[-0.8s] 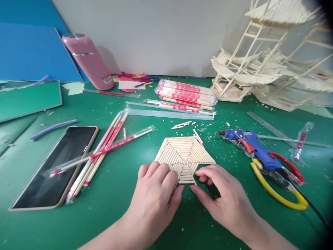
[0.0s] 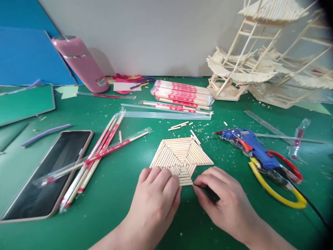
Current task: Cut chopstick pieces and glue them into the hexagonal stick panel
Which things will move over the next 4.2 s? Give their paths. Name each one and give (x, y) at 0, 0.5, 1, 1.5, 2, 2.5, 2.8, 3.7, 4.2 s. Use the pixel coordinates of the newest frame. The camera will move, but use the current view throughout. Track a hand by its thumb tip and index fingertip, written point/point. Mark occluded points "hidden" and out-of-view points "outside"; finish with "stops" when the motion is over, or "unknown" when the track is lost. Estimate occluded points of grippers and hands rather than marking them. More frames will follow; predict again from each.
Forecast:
left hand: (177, 185)/(178, 191) (176, 184)/(177, 190) (177, 183)/(179, 188) (177, 184)/(180, 187) (178, 184)/(181, 185) (175, 185)/(179, 186) stops

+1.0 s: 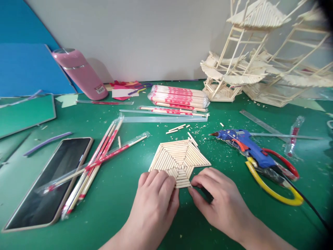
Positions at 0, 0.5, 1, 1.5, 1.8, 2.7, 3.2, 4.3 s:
left hand: (176, 185)/(177, 191) (175, 187)/(178, 189) (176, 186)/(179, 187) (173, 187)/(177, 188) (173, 188)/(177, 188) (174, 188)/(177, 190) (174, 189)/(177, 189) (158, 191)/(161, 181)
right hand: (195, 188)/(193, 190) (194, 188)/(193, 191) (193, 188)/(194, 192) (193, 187)/(193, 191) (192, 188)/(193, 193) (193, 188)/(193, 192) (193, 188)/(193, 192) outside

